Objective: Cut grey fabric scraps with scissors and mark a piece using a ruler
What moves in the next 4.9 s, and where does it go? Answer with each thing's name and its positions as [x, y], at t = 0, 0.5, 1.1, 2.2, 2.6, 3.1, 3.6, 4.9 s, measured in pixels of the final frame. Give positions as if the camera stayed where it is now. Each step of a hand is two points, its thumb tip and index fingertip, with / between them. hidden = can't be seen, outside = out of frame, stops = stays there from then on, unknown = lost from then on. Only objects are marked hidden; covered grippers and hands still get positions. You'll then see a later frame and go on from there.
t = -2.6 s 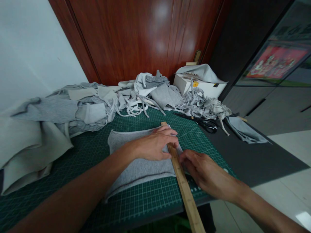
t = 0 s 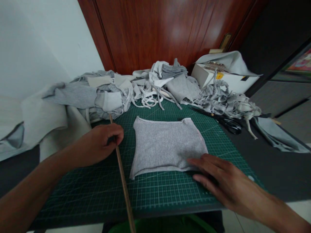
wooden ruler: hidden [134, 161] [167, 146] [170, 154] [170, 155] [167, 164] [168, 166] [173, 175]
right hand: [198, 176]/[186, 164] [228, 144]/[225, 146] [211, 137]/[207, 141] [179, 136]/[181, 133] [184, 162]/[188, 157] [190, 163]/[187, 159] [195, 168]/[191, 165] [181, 151]/[187, 145]

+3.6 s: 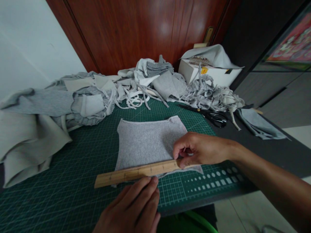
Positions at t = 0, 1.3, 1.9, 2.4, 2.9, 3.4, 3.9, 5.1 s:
wooden ruler: [155, 169] [160, 177] [154, 165] [147, 160] [150, 151] [152, 153] [150, 157] [150, 160]
left hand: [155, 208]/[161, 194] [145, 188]/[166, 179] [145, 175]/[163, 166] [142, 167]/[154, 162] [143, 155]/[152, 151] [146, 157]/[152, 155] [119, 161]/[133, 160] [106, 173]/[124, 158]
right hand: [180, 168]/[177, 165] [167, 152]/[173, 145] [168, 150]/[173, 145] [170, 147]/[175, 144] [167, 140]/[172, 132] [177, 161]/[179, 153] [174, 159]/[180, 156] [174, 162]/[180, 157]

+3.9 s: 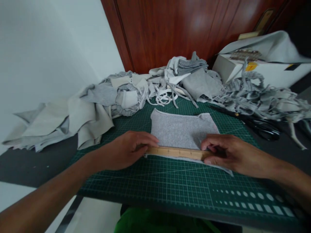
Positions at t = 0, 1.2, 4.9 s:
left hand: [149, 148]/[160, 150] [137, 156]/[151, 147] [147, 170]/[158, 170]
right hand: [201, 160]/[207, 158] [201, 163]/[208, 160] [201, 163]/[198, 163]

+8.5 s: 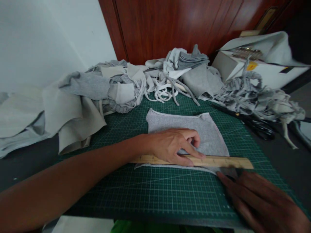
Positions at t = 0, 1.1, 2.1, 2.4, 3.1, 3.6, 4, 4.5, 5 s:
wooden ruler: [184, 160] [187, 157] [188, 158] [187, 159] [183, 161] [177, 161] [178, 161] stops
left hand: [194, 167]/[204, 162] [190, 162]/[203, 159] [188, 170]/[204, 159] [188, 169]/[191, 163] [188, 161]/[197, 163] [162, 170]/[177, 164] [154, 175]/[175, 166] [154, 176]/[174, 164] [153, 175]/[169, 168]

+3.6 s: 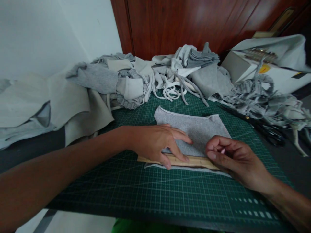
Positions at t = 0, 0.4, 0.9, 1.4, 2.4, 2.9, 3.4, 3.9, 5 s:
pink tailor's chalk: [223, 151] [222, 152] hidden hidden [171, 151] [167, 151] [168, 150] [167, 152] [168, 150]
left hand: [173, 170]/[188, 165] [165, 174]/[187, 166] [164, 175]/[185, 165] [163, 175]/[180, 168] [160, 170]/[158, 168] [145, 164]/[157, 162] [147, 169]/[148, 174] [140, 163]/[148, 166] [140, 160]/[146, 158]
right hand: [206, 152]/[209, 157] [204, 153]/[207, 160] [202, 177]/[186, 174] [196, 179]/[183, 173] [164, 153]/[162, 151] [160, 154]/[159, 154] [159, 152]/[158, 159] [162, 157]/[156, 162] [161, 153]/[156, 156]

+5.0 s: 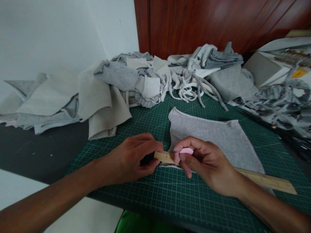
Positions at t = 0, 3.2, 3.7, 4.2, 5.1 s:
pink tailor's chalk: [187, 151] [179, 146] [180, 145] [181, 148] [177, 157]
right hand: [180, 153]/[174, 156] [174, 151]/[170, 151] [176, 147]/[170, 150] [178, 149]/[181, 153] [175, 160]/[173, 163]

